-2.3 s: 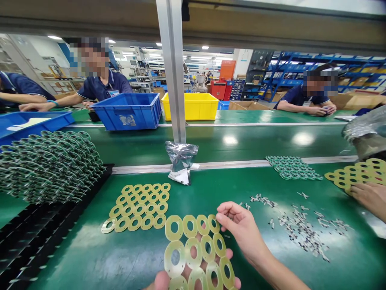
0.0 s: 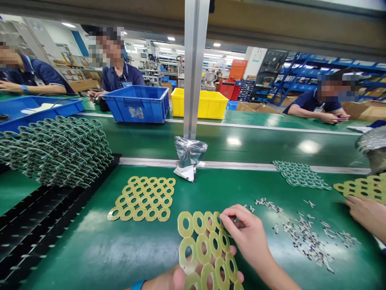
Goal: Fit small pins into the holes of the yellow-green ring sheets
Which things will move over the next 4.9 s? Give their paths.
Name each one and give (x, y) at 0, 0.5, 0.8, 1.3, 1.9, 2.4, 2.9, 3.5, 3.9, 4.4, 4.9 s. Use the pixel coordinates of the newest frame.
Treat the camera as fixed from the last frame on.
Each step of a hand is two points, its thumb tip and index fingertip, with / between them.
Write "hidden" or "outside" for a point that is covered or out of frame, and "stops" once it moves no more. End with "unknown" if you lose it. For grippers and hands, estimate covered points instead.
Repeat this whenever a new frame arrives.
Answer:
yellow-green ring sheet: (209, 253) (208, 253) (207, 254) (207, 253) (206, 254) (205, 251) stops
small pin: hidden hidden hidden hidden (234, 207) (236, 204) (234, 205) (220, 222) (219, 222) stops
left hand: (182, 272)/(229, 248) (178, 266)/(228, 251) (184, 249)/(226, 250) (184, 250)/(225, 250) (183, 250)/(225, 251) (180, 245)/(223, 247) (179, 236)/(222, 242) (175, 244)/(222, 244) (174, 245)/(222, 245) (174, 244)/(223, 245) (178, 245)/(222, 246)
right hand: (223, 216)/(221, 223) (223, 214)/(222, 219) (240, 214)/(237, 217) (240, 204)/(237, 207) (239, 209)/(236, 210) (241, 205)/(238, 209) (239, 204)/(233, 208) (222, 224)/(220, 223) (222, 224)/(221, 223) (223, 224)/(219, 223) (222, 226)/(216, 223)

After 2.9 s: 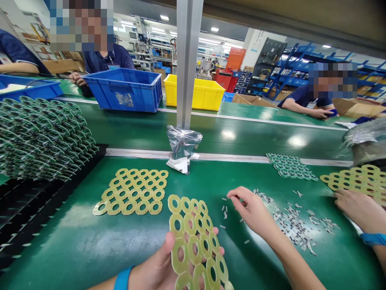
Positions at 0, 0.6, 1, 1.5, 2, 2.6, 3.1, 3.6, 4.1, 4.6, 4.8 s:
small pin: (227, 197) (213, 215) (212, 214) (212, 214) (209, 214) (211, 217) hidden hidden hidden hidden hidden
small pin: hidden hidden hidden hidden hidden hidden (223, 199) (224, 199) (221, 205) (209, 218) (208, 218)
left hand: (169, 232)/(215, 234) (165, 240)/(214, 236) (164, 241)/(215, 237) (164, 240)/(215, 237) (168, 241)/(215, 238) (168, 240)/(215, 238) (169, 240)/(215, 235) (170, 238)/(215, 237) (163, 219)/(207, 220) stops
right hand: (233, 196)/(226, 200) (215, 216)/(213, 215) (216, 216)/(214, 216) (217, 216)/(212, 215) (215, 218)/(209, 216) (214, 217)/(213, 225) (227, 202)/(225, 204) (228, 200)/(224, 203) (222, 204)/(221, 204) (210, 219)/(209, 219) (210, 219)/(209, 219)

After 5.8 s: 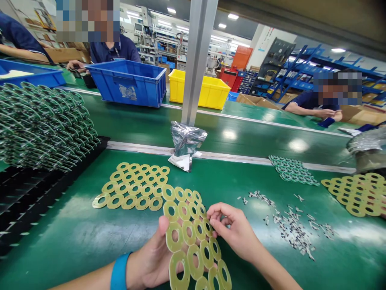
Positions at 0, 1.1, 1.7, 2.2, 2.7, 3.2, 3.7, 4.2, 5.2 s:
yellow-green ring sheet: (192, 237) (191, 235) (190, 233) (188, 231) (187, 231) (186, 228) (186, 225) stops
small pin: hidden hidden hidden (238, 198) (235, 199) (229, 200) (212, 221) (210, 219) (211, 217)
left hand: (165, 218)/(207, 222) (165, 217)/(206, 217) (164, 215)/(205, 217) (160, 207)/(204, 212) (159, 206)/(202, 211) (159, 202)/(201, 207) (161, 198)/(204, 206) (156, 197)/(204, 207) (158, 198)/(201, 204)
right hand: (212, 221)/(207, 220) (211, 219)/(211, 227) (211, 219)/(210, 231) (243, 197)/(239, 200) (241, 197)/(237, 199) (231, 199)/(230, 202) (214, 220)/(211, 225) (213, 221)/(209, 220) (213, 219)/(210, 221)

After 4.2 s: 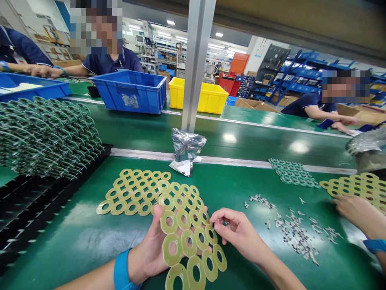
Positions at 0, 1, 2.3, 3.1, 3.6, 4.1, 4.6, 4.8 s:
yellow-green ring sheet: (188, 230) (189, 228) (187, 230) (183, 224) stops
small pin: hidden hidden (245, 206) (242, 206) (217, 228) (216, 226) stops
left hand: (159, 203)/(206, 212) (161, 203)/(202, 208) (162, 203)/(202, 212) (155, 198)/(198, 203) (153, 195)/(198, 202) stops
right hand: (214, 225)/(210, 225) (215, 224)/(212, 226) (253, 205)/(250, 210) (245, 202)/(247, 207) (215, 227)/(218, 225) (216, 228)/(218, 226) (215, 229)/(216, 228) (216, 229)/(214, 232)

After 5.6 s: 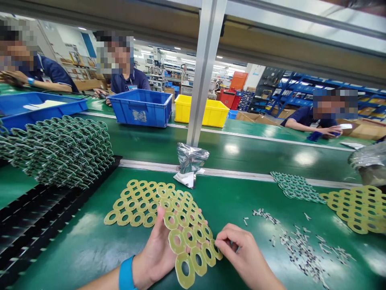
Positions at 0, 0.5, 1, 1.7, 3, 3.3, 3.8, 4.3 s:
yellow-green ring sheet: (189, 231) (187, 228) (188, 234) (196, 247) (211, 260) (211, 261) (211, 259) (212, 263)
small pin: hidden hidden hidden (234, 207) (218, 221) (217, 222) (215, 222) (217, 225)
left hand: (163, 206)/(199, 213) (161, 205)/(198, 211) (163, 207)/(200, 214) (171, 218)/(215, 236) (192, 256)/(231, 263) (193, 260)/(231, 267) (193, 259)/(230, 262) (195, 270)/(234, 270)
right hand: (217, 241)/(218, 252) (229, 228)/(226, 232) (249, 213)/(246, 218) (236, 208)/(233, 206) (218, 222)/(218, 220) (217, 224)/(216, 221) (218, 224)/(215, 222) (219, 225)/(218, 235)

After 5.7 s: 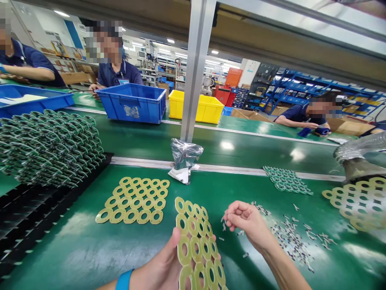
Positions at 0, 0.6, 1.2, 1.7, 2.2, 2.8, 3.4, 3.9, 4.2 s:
small pin: (223, 218) (208, 225) (208, 224) (207, 225) (208, 226) (207, 229) hidden hidden hidden
left hand: (178, 227)/(217, 240) (180, 237)/(219, 246) (179, 236)/(216, 243) (183, 240)/(216, 243) (184, 243)/(216, 246) (185, 243)/(216, 242) (183, 237)/(217, 244) (184, 234)/(217, 241) (181, 235)/(215, 242)
right hand: (227, 215)/(227, 215) (209, 226)/(208, 226) (209, 226)/(207, 226) (211, 229)/(206, 228) (211, 228)/(208, 234) (211, 228)/(209, 235) (249, 228)/(246, 230) (239, 209)/(236, 210) (234, 214)/(231, 212)

